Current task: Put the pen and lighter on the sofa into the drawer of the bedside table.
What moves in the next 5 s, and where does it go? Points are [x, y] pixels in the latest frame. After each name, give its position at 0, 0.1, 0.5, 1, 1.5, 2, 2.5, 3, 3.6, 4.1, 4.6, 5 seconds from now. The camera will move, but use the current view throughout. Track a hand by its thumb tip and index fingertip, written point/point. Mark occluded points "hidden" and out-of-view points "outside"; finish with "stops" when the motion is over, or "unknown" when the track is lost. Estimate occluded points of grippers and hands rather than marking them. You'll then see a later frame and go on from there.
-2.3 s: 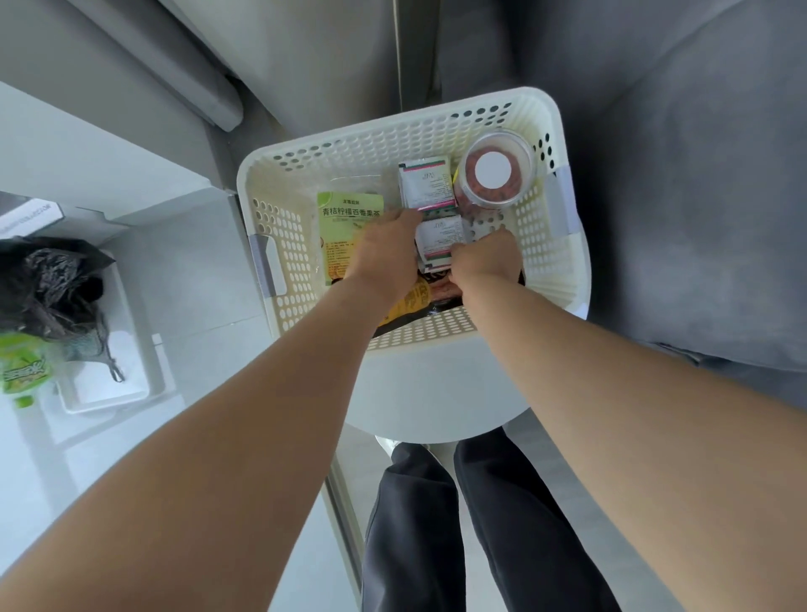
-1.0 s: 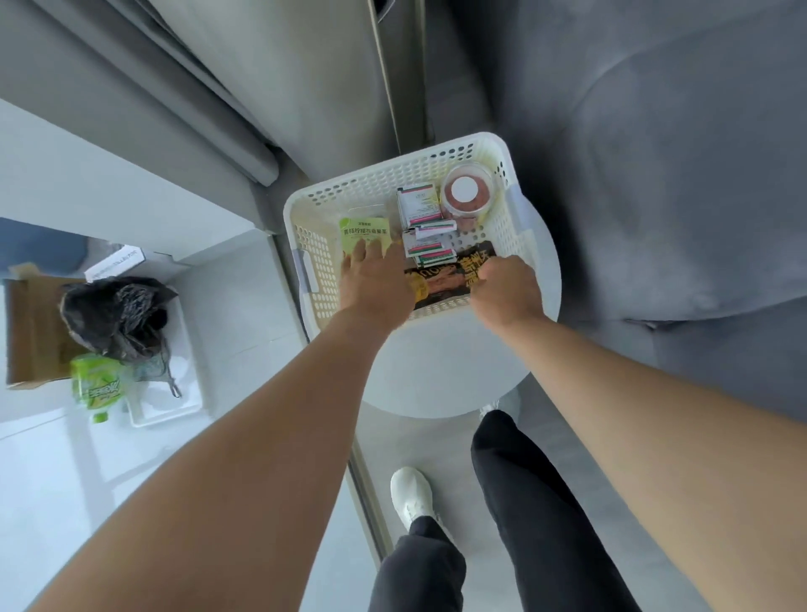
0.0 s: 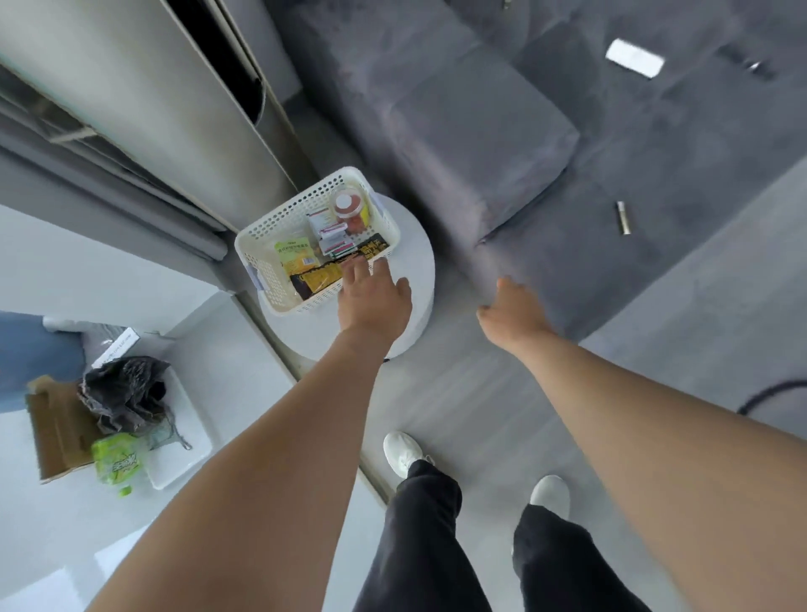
black pen: [749, 63] [749, 63] [749, 63] [749, 63] [749, 63] [749, 63] [750, 55] [729, 75] [565, 196] [430, 360] [387, 384] [395, 380]
long slim gold lighter: [623, 217] [623, 217] [623, 217] [623, 217] [623, 210] [701, 120] [740, 55] [690, 96] [572, 222] [411, 434] [351, 433] [367, 402]
left hand: [400, 277]/[380, 261] [466, 266]/[441, 251] [751, 224]/[702, 215] [676, 192]/[658, 189] [630, 220]/[615, 189] [715, 114]/[704, 107] [755, 44]/[745, 45] [700, 90]/[697, 95] [581, 224]/[583, 227] [419, 438]/[411, 434] [351, 440]/[357, 435] [370, 410]/[371, 401]
right hand: [487, 305]/[502, 282] [559, 301]/[572, 278] outside [756, 207]/[751, 195] [699, 232]/[690, 217] [749, 141]/[746, 123] [789, 48]/[789, 41] [765, 72]/[763, 67] [603, 194]/[606, 207] [452, 375]/[463, 381] [390, 404]/[399, 412] [403, 393]/[407, 402]

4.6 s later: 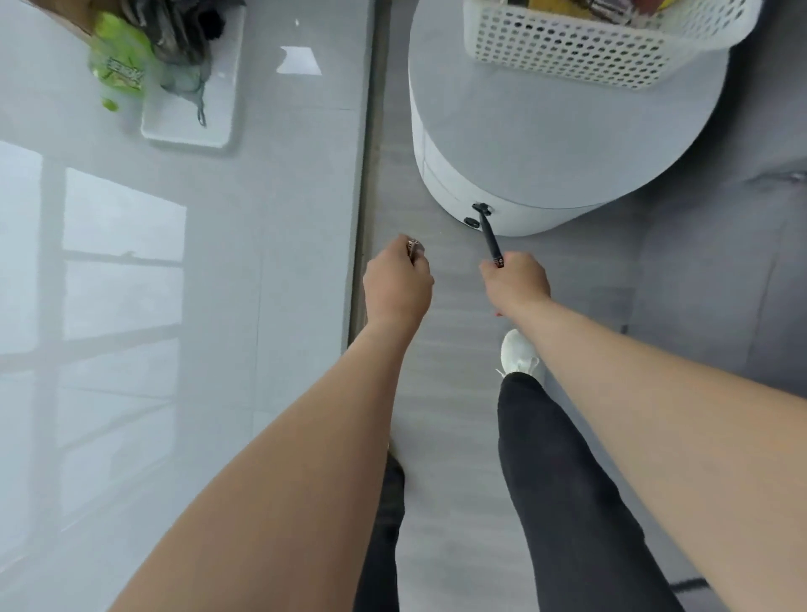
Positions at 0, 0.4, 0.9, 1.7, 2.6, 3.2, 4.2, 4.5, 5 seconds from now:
black pen: [490, 238] [472, 255] [468, 222] [491, 223] [503, 235] [504, 234] [485, 241] [459, 225] [446, 218]
long slim gold lighter: [414, 249] [432, 242] [452, 209] [460, 218] hidden hidden hidden hidden [454, 214]
lower white drawer with ring pull: [472, 223] [472, 223] [472, 223] [472, 223] [478, 220] [475, 232] [466, 259] [457, 258] [457, 258]
left hand: [411, 254]/[421, 257] [430, 253]/[436, 245] [448, 226]/[454, 211] [464, 233]/[470, 224] [476, 230]/[464, 218] [464, 229]/[456, 253] [453, 253]/[456, 244] [462, 237]/[457, 249] [427, 209]/[435, 204]
right hand: [486, 260]/[485, 280] [474, 270]/[472, 283] [475, 233]/[473, 244] [491, 232]/[489, 237] [497, 245]/[498, 247] [501, 240]/[499, 251] [493, 254]/[492, 255] [458, 246]/[467, 241] [460, 226]/[462, 234]

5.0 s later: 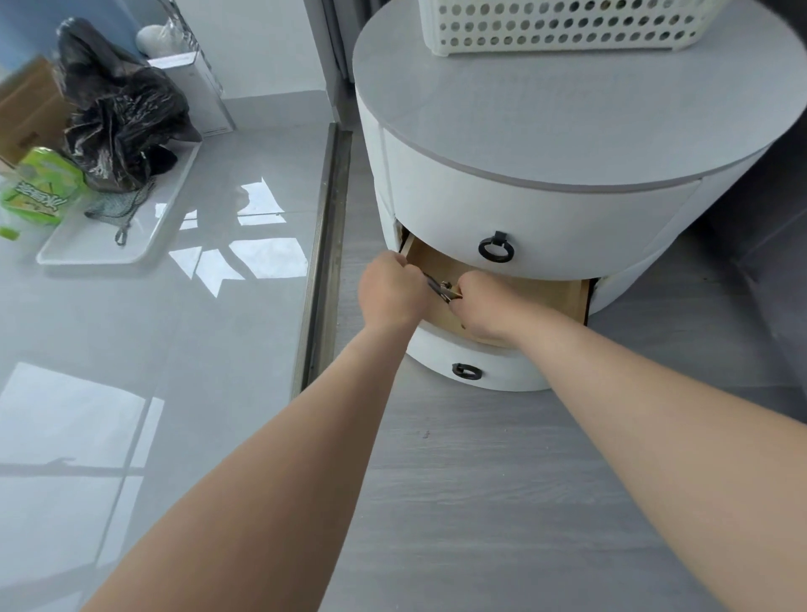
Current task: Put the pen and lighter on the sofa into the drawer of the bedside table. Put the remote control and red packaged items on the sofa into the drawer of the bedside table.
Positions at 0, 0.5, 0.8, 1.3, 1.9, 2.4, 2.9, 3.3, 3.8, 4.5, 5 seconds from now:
black pen: [438, 288] [417, 292] [409, 274] stops
long slim gold lighter: [450, 291] [451, 298] [433, 294] [439, 294] [414, 292] [417, 293] [417, 293] hidden hidden hidden hidden
left hand: [405, 276]/[417, 272] [385, 280]/[384, 265] [395, 285]/[389, 267] [396, 284]/[390, 267] [399, 283]/[388, 262] [416, 310]/[379, 297] [514, 332]/[489, 317] unknown
right hand: [463, 302]/[468, 312] [450, 306]/[439, 302] [427, 298]/[416, 295] [432, 298]/[429, 296] [416, 302]/[407, 307] [524, 346]/[553, 363] [677, 392]/[674, 372] unknown

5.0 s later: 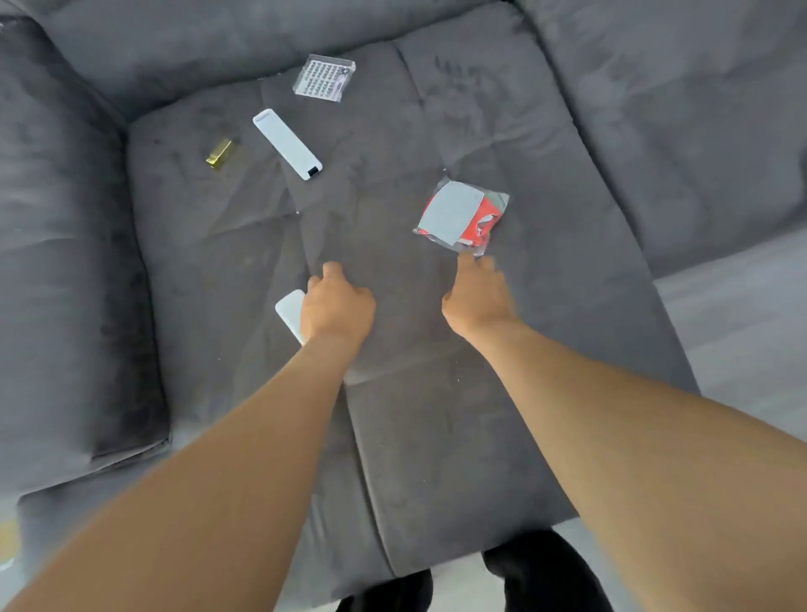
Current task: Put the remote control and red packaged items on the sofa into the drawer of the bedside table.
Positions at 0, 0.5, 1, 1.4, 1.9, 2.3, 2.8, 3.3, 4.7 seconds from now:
red item in clear packet: [462, 216] [426, 247] [219, 381] [201, 429] outside outside outside outside outside
short white remote with display: [293, 312] [293, 312] [293, 312] [283, 326] [153, 562] outside outside outside outside
left hand: [350, 291]/[338, 274] [409, 284]/[371, 241] [239, 395]/[215, 398] [218, 444]/[183, 438] outside outside outside outside outside
right hand: [460, 295]/[466, 262] [460, 243]/[447, 245] [298, 302]/[318, 265] [298, 347]/[291, 303] [142, 576]/[152, 561] outside outside outside outside

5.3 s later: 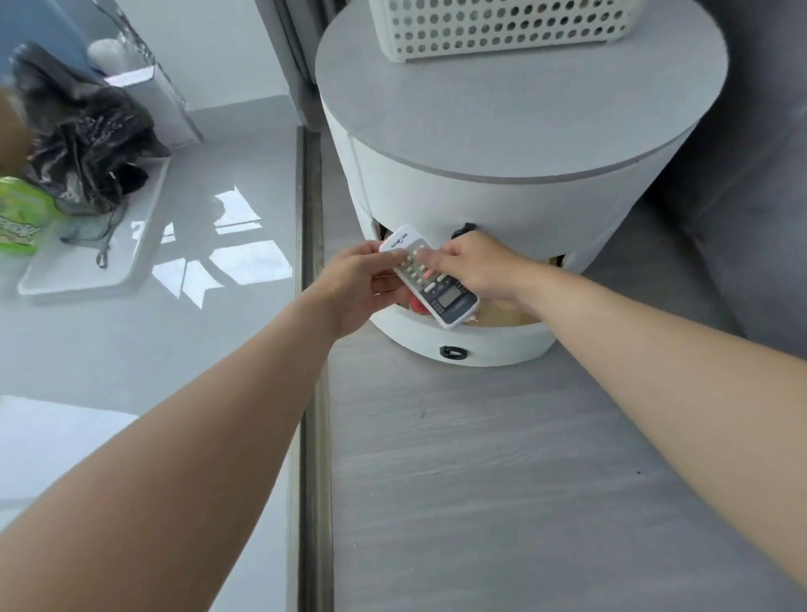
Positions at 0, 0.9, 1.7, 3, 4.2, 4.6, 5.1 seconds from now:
red item in clear packet: [417, 305] [427, 261] [439, 266] [439, 266] hidden hidden hidden
short white remote with display: [429, 276] [397, 289] [484, 278] [525, 271] hidden hidden hidden
left hand: [407, 260]/[402, 255] [364, 275]/[364, 275] [414, 301]/[403, 301] [439, 304]/[429, 328] unknown
right hand: [415, 250]/[426, 281] [429, 282]/[433, 288] [481, 300]/[501, 303] [507, 301]/[516, 279] unknown

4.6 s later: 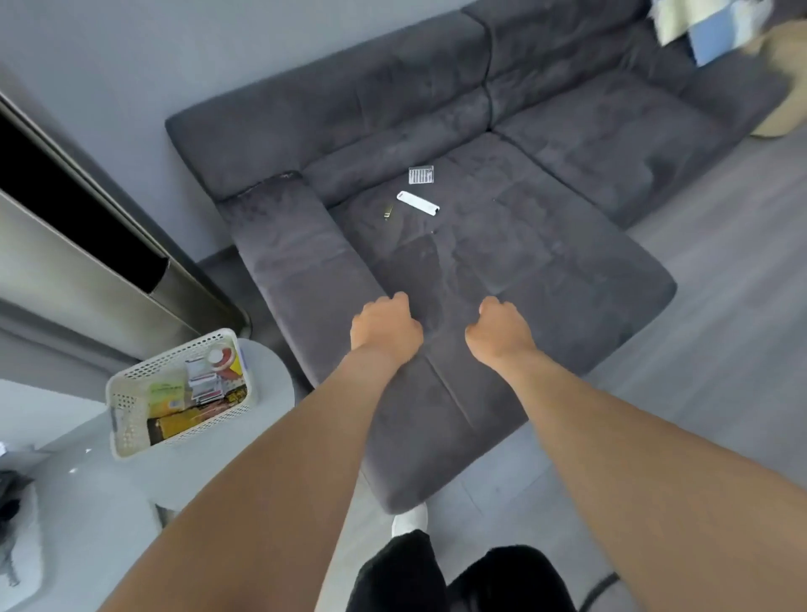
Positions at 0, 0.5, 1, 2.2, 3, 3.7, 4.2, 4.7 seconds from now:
short gold lighter: [388, 212] [388, 212] [388, 212] [389, 220] [308, 357] outside outside [124, 585]
long slim white remote: [417, 202] [417, 202] [417, 202] [414, 209] [324, 466] outside outside [155, 561]
left hand: [404, 319]/[399, 314] [450, 231]/[443, 231] [419, 190]/[413, 189] [390, 222]/[387, 217] [324, 575]/[309, 560] outside outside [129, 578]/[137, 583]
right hand: [485, 327]/[485, 321] [513, 213]/[514, 207] [464, 194]/[462, 192] [424, 220]/[425, 214] [339, 470]/[351, 458] [189, 610]/outside outside [162, 578]/[168, 569]

